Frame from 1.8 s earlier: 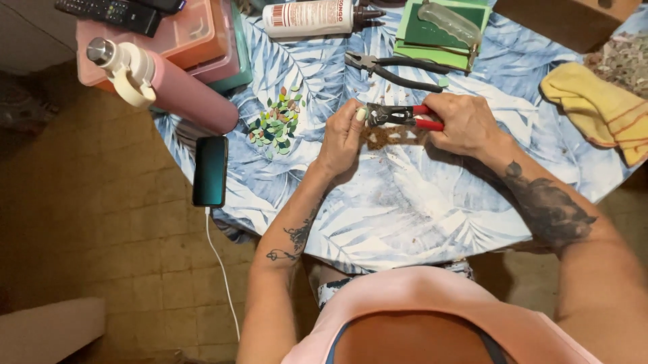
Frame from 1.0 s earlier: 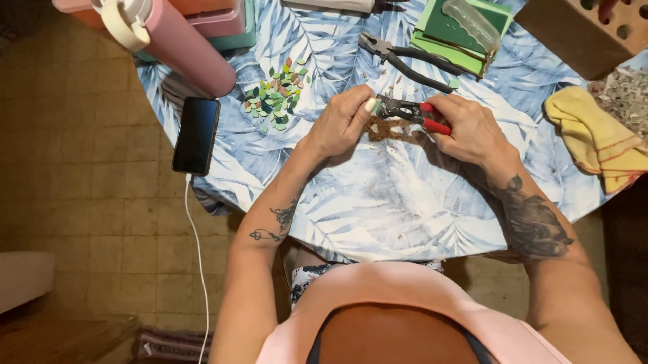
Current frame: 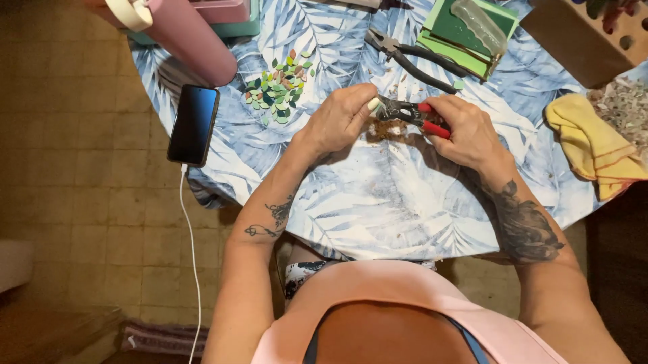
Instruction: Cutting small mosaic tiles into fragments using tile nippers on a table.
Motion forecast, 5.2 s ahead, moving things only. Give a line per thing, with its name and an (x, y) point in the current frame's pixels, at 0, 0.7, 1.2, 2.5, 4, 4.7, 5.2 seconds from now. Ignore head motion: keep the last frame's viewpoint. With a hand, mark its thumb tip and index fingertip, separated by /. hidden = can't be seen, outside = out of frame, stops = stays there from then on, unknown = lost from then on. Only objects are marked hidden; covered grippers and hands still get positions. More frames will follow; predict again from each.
small green leaf-shaped tile: (379, 107) (383, 105) (382, 101) hidden (360, 104) (359, 111) (367, 108)
left hand: (372, 102)/(373, 110) (376, 99)/(376, 111) (374, 99)/(375, 109) (363, 98)/(375, 99) (357, 100)/(346, 111) (355, 99)/(347, 113) (362, 108)/(353, 117)
right hand: (428, 135)/(425, 104) (433, 133)/(432, 115) (431, 133)/(426, 101) (429, 132)/(424, 109) (416, 137)/(410, 107) (416, 135)/(412, 117) (417, 137)/(412, 110)

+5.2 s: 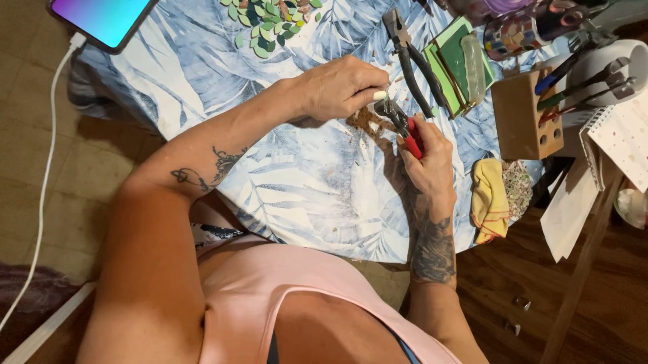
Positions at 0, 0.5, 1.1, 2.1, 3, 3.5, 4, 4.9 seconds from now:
small green leaf-shaped tile: (386, 97) (384, 101) (388, 98) (391, 94) (391, 99) stops
left hand: (380, 94)/(367, 98) (373, 98)/(362, 101) (384, 94)/(373, 98) (380, 92)/(393, 93) (374, 97)/(369, 97) (391, 94)/(391, 102) stops
right hand: (405, 147)/(411, 118) (404, 147)/(410, 119) (406, 140)/(409, 125) (409, 135)/(413, 127) (414, 145)/(419, 115) (411, 142)/(420, 120) stops

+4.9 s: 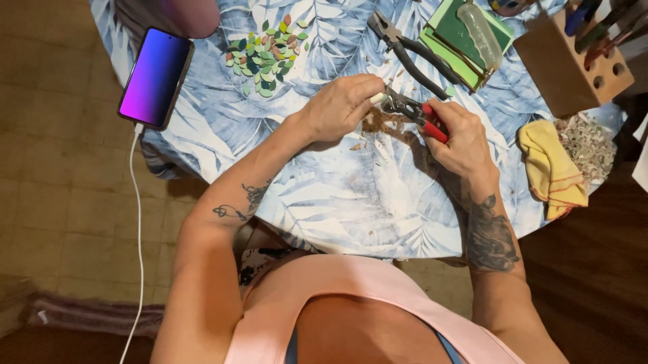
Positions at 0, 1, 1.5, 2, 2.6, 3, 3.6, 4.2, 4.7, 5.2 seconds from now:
red-handled tile nippers: (416, 112) (417, 111) (417, 111) (415, 111) (422, 104) (438, 98) (431, 101) (440, 99) (491, 96) (494, 114)
left hand: (372, 96)/(384, 100) (374, 94)/(385, 102) (372, 93)/(388, 98) (372, 96)/(386, 94) (377, 89)/(389, 99) (387, 96)/(397, 101) (393, 101)/(394, 107) (250, 92)/(238, 95) (332, 127)/(319, 117) (441, 182)/(448, 159)
right hand: (429, 137)/(428, 105) (427, 132)/(427, 107) (426, 127)/(427, 116) (421, 131)/(426, 108) (423, 126)/(426, 107) (438, 129)/(441, 107) (439, 132)/(441, 107) (446, 128)/(448, 108) (479, 102)/(473, 102) (503, 104)/(498, 118)

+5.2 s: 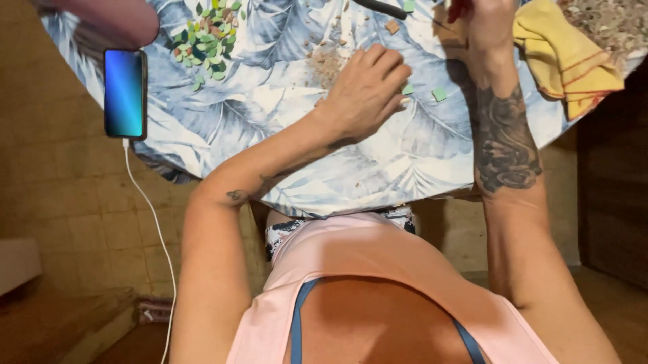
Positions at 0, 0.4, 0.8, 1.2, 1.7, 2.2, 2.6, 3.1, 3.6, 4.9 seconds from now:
red-handled tile nippers: (459, 7) outside outside (354, 17) (359, 24) (363, 29) (363, 26) (366, 27) (358, 30) (356, 31)
small green square tile: (407, 90) (352, 44) outside (301, 5) (312, 12) (312, 16) (313, 14) (313, 15) (309, 19) (310, 21)
left hand: (407, 104)/(403, 75) (389, 69)/(400, 61) outside outside (300, 2)/outside (300, 10)/(307, 28) (294, 9)/(307, 25) (295, 11)/(307, 28) (292, 13)/(301, 29) (291, 15)/(307, 25)
right hand: outside/(464, 10) outside (368, 9)/outside (377, 47)/(368, 11) (383, 51)/(375, 19) (386, 54)/(378, 19) (385, 53)/(376, 16) (385, 44)/(383, 25) (378, 54)/(368, 22) (374, 54)/(362, 20)

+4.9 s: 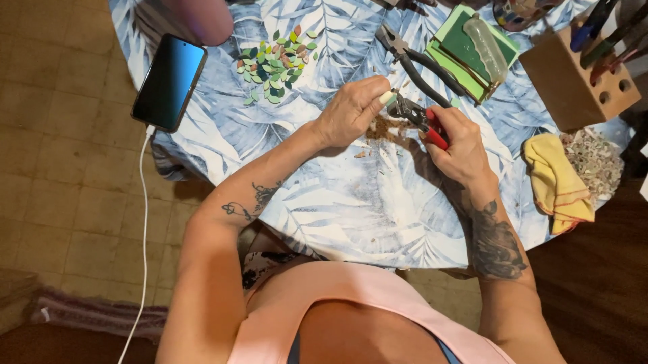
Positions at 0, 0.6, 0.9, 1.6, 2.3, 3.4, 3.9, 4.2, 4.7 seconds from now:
red-handled tile nippers: (419, 118) (420, 122) (417, 119) (419, 120) (418, 121) (416, 125) (441, 110) (447, 140) (443, 140)
small green square tile: (392, 100) (393, 104) (391, 103) (400, 106) (394, 111) (396, 114) (406, 108) (409, 113) (401, 109)
left hand: (384, 93)/(390, 104) (383, 99)/(393, 107) (381, 93)/(392, 106) (395, 105)/(390, 112) (390, 106)/(384, 115) (391, 109)/(385, 120) (398, 107)/(396, 122) (403, 122)/(402, 128) (399, 99)/(399, 112)
right hand: (428, 142)/(429, 112) (431, 139)/(431, 126) (427, 142)/(427, 117) (434, 144)/(434, 121) (431, 145)/(433, 116) (434, 147)/(433, 132) (438, 140)/(442, 109) (432, 155)/(426, 133) (437, 156)/(429, 134)

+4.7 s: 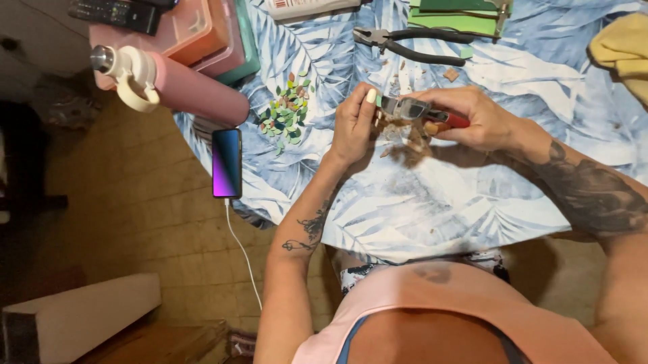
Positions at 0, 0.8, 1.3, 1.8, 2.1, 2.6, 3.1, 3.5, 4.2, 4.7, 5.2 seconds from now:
red-handled tile nippers: (425, 112) (414, 98) stops
left hand: (370, 95)/(381, 104) (356, 96)/(361, 107) (357, 97)/(359, 108) (361, 99)/(364, 107) (359, 99)/(362, 109) (365, 102)/(368, 111) (367, 99)/(369, 110) (368, 100)/(371, 110) (363, 98)/(364, 112) stops
right hand: (426, 130)/(410, 113) (439, 117)/(433, 96) (440, 120)/(427, 97) (441, 122)/(426, 97) (439, 120)/(431, 101) (452, 117)/(435, 97) (447, 117)/(434, 94) (452, 116)/(438, 97) (441, 117)/(429, 93) (452, 117)/(434, 94) (441, 118)/(429, 91)

